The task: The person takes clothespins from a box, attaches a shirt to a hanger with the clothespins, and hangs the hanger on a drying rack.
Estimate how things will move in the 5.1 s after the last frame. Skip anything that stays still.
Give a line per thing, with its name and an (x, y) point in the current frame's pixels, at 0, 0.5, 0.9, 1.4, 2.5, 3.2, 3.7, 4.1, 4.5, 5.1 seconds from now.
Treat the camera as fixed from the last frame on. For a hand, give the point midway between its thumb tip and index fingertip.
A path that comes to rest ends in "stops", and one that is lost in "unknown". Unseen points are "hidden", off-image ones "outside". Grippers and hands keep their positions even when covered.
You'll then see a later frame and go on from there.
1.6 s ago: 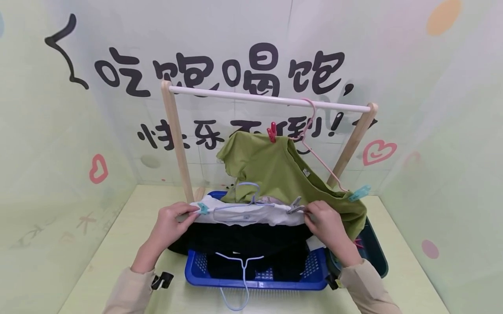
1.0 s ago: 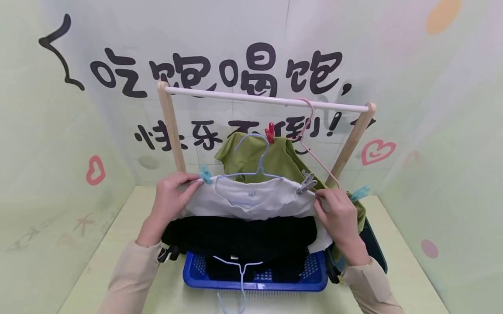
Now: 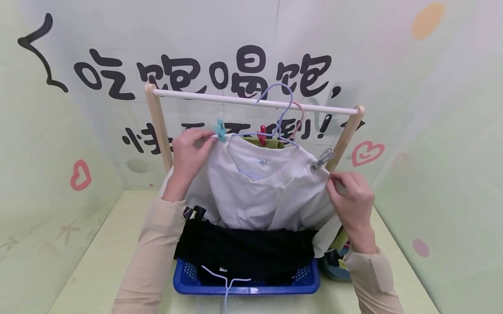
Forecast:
blue hanger: (277, 133) (276, 125) (273, 129) (268, 134) (263, 140) stops
gray clothespin: (322, 160) (320, 151) (315, 154) (310, 159) (304, 163) stops
left hand: (208, 135) (209, 128) (208, 132) (205, 138) (204, 143) (197, 148) (184, 171) (181, 200) (180, 222) (177, 242)
right hand: (325, 176) (324, 167) (319, 170) (314, 174) (308, 178) (327, 183) (352, 191) (359, 201) (352, 208) (343, 221)

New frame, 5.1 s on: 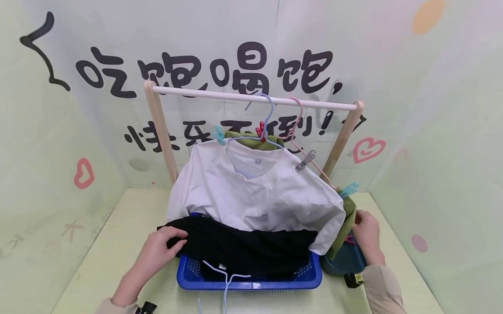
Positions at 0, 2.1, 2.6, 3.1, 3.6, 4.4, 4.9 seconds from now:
light blue hanger: (228, 279) (229, 275) (235, 259) (237, 238) (244, 232) (245, 222) (245, 223)
pinkish-red clothespin: (350, 240) hidden hidden (353, 236) (363, 242) (360, 246) (325, 238)
left hand: (179, 238) (181, 246) (182, 237) (184, 228) stops

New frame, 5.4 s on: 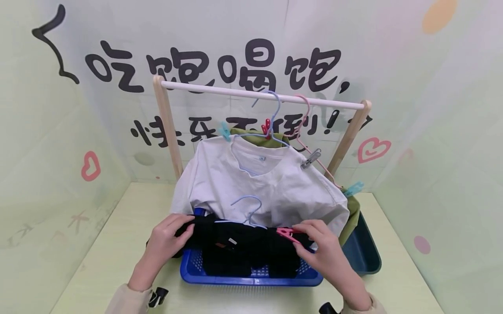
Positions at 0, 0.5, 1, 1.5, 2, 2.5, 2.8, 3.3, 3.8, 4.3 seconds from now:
black cartoon-print T-shirt: (248, 246) (247, 248) (238, 255) (236, 258) (236, 259) (233, 261) (231, 263) (233, 261) (235, 259) (241, 249)
light blue hanger: (249, 219) (250, 220) (256, 210) (256, 218) (254, 223) (254, 223) (254, 220) (250, 218) stops
pinkish-red clothespin: (288, 234) (252, 230) (214, 226) (204, 223) (202, 224) hidden hidden hidden (202, 221) (202, 222)
right hand: (287, 236) (251, 231) (213, 223) (204, 222) (206, 226) (200, 218) (195, 221) (195, 222) (201, 220) (232, 234)

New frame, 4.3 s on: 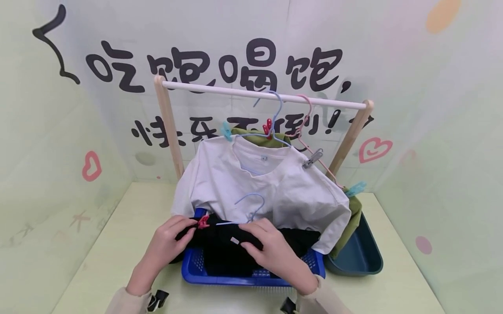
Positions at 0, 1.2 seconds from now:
black cartoon-print T-shirt: (242, 249) (252, 245)
right hand: (233, 235) (337, 246)

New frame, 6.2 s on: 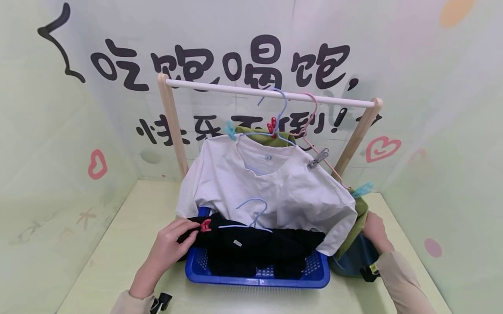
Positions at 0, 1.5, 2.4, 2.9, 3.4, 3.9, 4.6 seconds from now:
gray clothespin: hidden (348, 240) (293, 230) (288, 234) (286, 234) (286, 234) (288, 230)
right hand: (352, 220) (340, 234) (287, 227) (283, 231) (279, 233) (280, 236) (288, 238)

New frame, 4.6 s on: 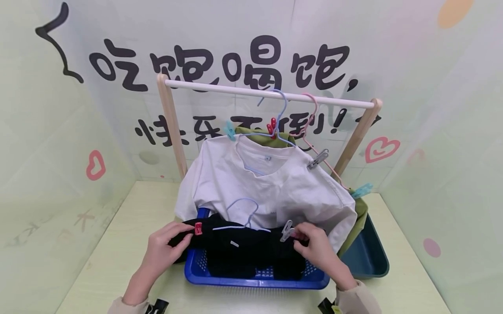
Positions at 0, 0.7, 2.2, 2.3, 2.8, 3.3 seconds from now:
black cartoon-print T-shirt: (251, 247) (251, 239) (259, 202) (257, 200) (254, 199) (252, 208)
light blue hanger: (248, 223) (250, 198) (266, 120) (264, 117) (257, 117) (252, 128)
pinkish-red clothespin: (198, 229) (196, 201) (215, 119) (212, 117) (207, 118) (202, 130)
gray clothespin: (288, 231) (299, 210) (314, 142) (310, 139) (303, 133) (297, 144)
left hand: (186, 231) (187, 206) (204, 126) (203, 125) (198, 127) (192, 138)
right hand: (288, 239) (301, 220) (317, 155) (314, 152) (307, 146) (301, 155)

